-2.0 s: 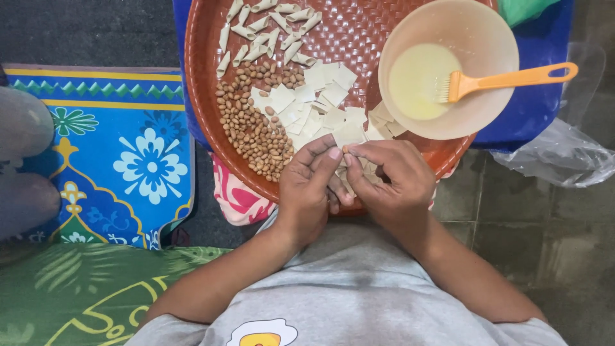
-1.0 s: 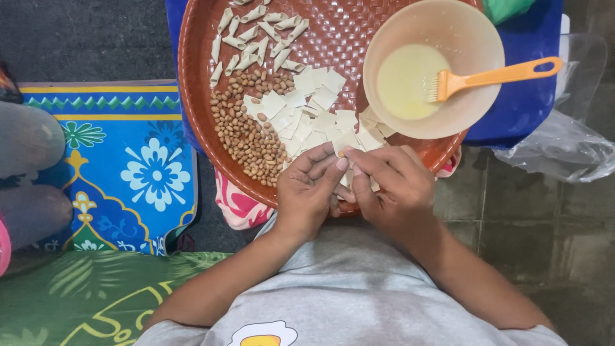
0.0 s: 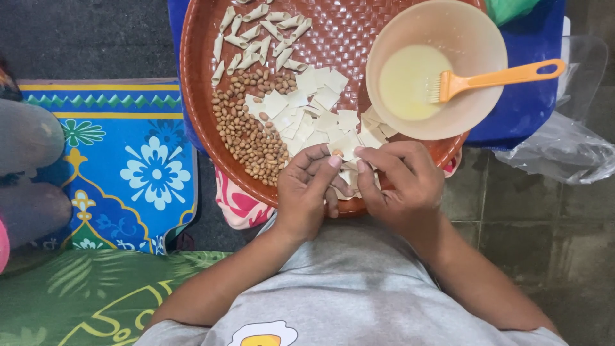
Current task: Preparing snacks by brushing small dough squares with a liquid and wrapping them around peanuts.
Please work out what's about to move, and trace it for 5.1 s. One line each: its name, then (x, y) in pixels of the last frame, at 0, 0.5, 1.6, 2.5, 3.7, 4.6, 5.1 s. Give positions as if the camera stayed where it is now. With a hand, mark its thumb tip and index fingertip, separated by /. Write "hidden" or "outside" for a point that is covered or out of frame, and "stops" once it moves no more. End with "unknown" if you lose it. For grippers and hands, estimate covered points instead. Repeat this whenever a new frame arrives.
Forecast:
small pale dough square: (344, 149) (341, 152) (344, 154) (341, 153) (348, 150) (354, 159) (360, 166)
peanut: (337, 154) (337, 156) hidden hidden (346, 152) (350, 160) (355, 164)
left hand: (334, 163)/(336, 155) (335, 163)/(334, 154) (338, 162)/(336, 158) (323, 159)/(335, 156) (344, 160)/(339, 153) (349, 164)/(344, 158) (354, 171)/(349, 163)
right hand: (361, 161)/(361, 152) (353, 164)/(353, 162) (352, 164)/(350, 163) (348, 157)/(349, 155) (355, 163)/(350, 154) (380, 165)/(368, 146) (378, 164)/(366, 154)

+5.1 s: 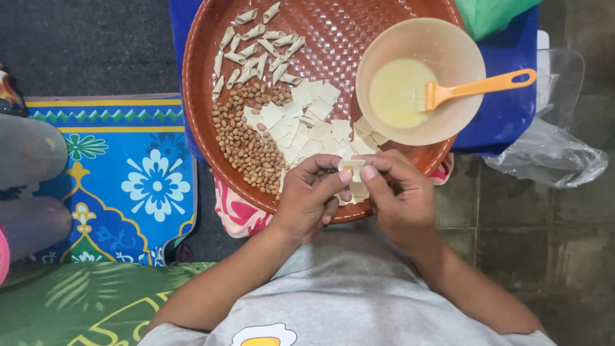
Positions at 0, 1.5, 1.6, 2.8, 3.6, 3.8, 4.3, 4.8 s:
small pale dough square: (353, 170) (349, 170) (349, 171) (348, 182) (350, 169) (349, 167) (350, 167) (353, 173)
left hand: (347, 176)/(343, 169) (353, 176)/(342, 173) (353, 176)/(342, 174) (357, 189)/(340, 171) (348, 177)/(337, 167) (346, 176)/(336, 166) (338, 170)/(327, 161) (347, 180)/(328, 166)
right hand: (369, 168)/(358, 159) (363, 173)/(355, 165) (365, 174)/(355, 165) (365, 189)/(350, 173) (354, 179)/(358, 163) (355, 178)/(360, 165) (355, 180)/(356, 173) (360, 179)/(361, 175)

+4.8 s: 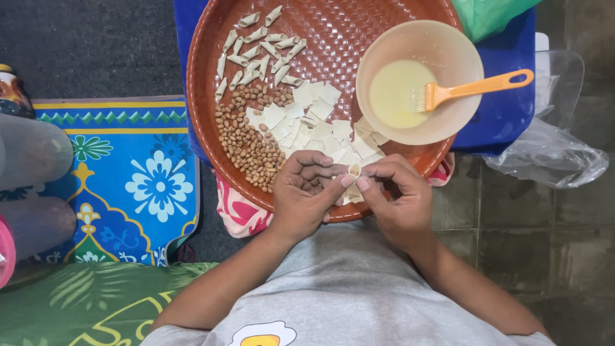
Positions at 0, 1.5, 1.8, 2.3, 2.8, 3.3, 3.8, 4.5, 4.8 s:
small pale dough square: (354, 172) (364, 185) (380, 183) (375, 175) (352, 169) (347, 173) (391, 147) (438, 117) (365, 87)
peanut: (355, 170) (368, 183) (383, 181) (379, 171) hidden hidden hidden hidden hidden
left hand: (348, 178)/(329, 165) (359, 190)/(341, 174) (366, 200)/(358, 183) (368, 183)/(367, 180) (346, 170)/(342, 158) (345, 177)/(334, 163) (393, 152)/(398, 138) (438, 122)/(438, 109) (362, 96)/(364, 90)
right hand: (361, 177)/(361, 174) (366, 188)/(368, 180) (380, 188)/(382, 183) (383, 182)/(375, 174) (357, 187)/(354, 154) (356, 191)/(355, 154) (397, 169)/(398, 140) (437, 145)/(455, 115) (443, 151)/(454, 124)

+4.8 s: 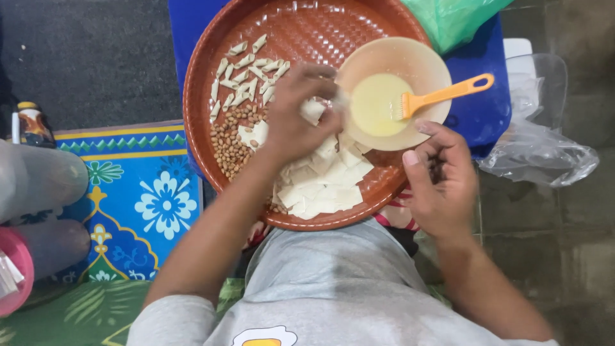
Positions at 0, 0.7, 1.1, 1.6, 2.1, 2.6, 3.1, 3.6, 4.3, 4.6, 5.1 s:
small pale dough square: (338, 100) (238, 71) (244, 56) (272, 38) (275, 40) (275, 40) (275, 40) hidden hidden hidden hidden
left hand: (337, 108)/(337, 102) (229, 73)/(250, 74) (239, 59)/(256, 61) (280, 40)/(262, 39) (250, 92)/(236, 54) (259, 187)/(260, 166) (299, 200)/(302, 175) (298, 193)/(300, 170) (303, 195)/(306, 175) (305, 196)/(307, 175) (309, 194)/(311, 171)
right hand: (411, 153)/(420, 127) (405, 249)/(431, 249) (424, 223)/(448, 207) (558, 162)/(560, 161) (394, 290)/(443, 291) (385, 189)/(394, 189) (355, 191)/(357, 185) (336, 182)/(337, 159) (337, 176)/(341, 168) (337, 177)/(340, 171) (335, 178)/(336, 176)

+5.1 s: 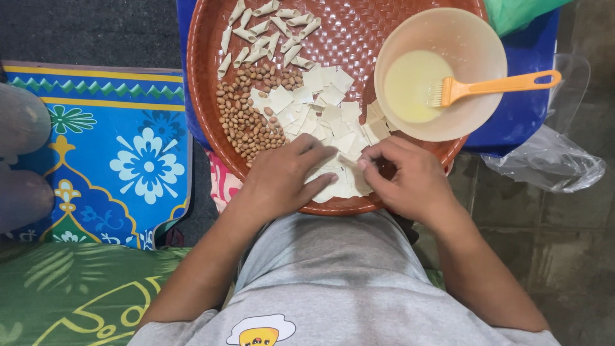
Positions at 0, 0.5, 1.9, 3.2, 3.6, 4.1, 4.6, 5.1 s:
small pale dough square: (350, 161) (345, 163) (239, 109) (359, 141) (359, 138) (365, 136) (382, 144) (386, 150)
left hand: (332, 179)/(336, 153) (344, 170)/(351, 160) (232, 119)/(243, 102) (340, 148)/(352, 135) (350, 153)/(355, 139) (354, 152)/(355, 137) (360, 157)/(360, 144) (269, 128)/(309, 179)
right hand: (364, 165)/(365, 163) (367, 153)/(360, 149) (282, 175)/(289, 166) (359, 145)/(363, 142) (360, 140)/(364, 136) (377, 139)/(379, 138) (393, 152)/(396, 147) (396, 150)/(400, 146)

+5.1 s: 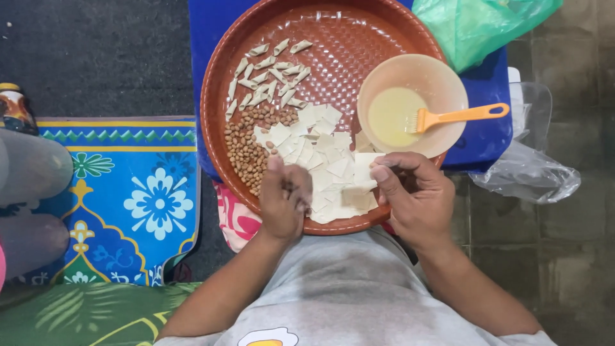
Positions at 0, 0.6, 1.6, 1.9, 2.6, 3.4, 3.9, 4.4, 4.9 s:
orange pastry brush: (456, 116) (456, 116) (456, 116) (456, 116) (458, 115) (487, 104) (477, 116) (475, 122) (496, 126)
small pale dough square: (368, 167) (341, 159) (368, 159) (361, 162) (350, 126) (386, 112) (384, 114) stops
left hand: (269, 157)/(305, 199) (332, 170)/(342, 163) (356, 178)/(359, 166) (350, 177)/(352, 170) (340, 136)/(342, 135) (377, 116)/(374, 112) (378, 116)/(375, 113) (376, 118)/(374, 114) (381, 117)/(376, 115)
right hand: (377, 167)/(380, 163) (340, 160)/(346, 155) (371, 174)/(372, 168) (366, 178)/(363, 170) (472, 115)/(478, 104) (505, 104)/(496, 96) (494, 121)/(491, 116) (494, 133)/(496, 128) (517, 138)/(517, 132)

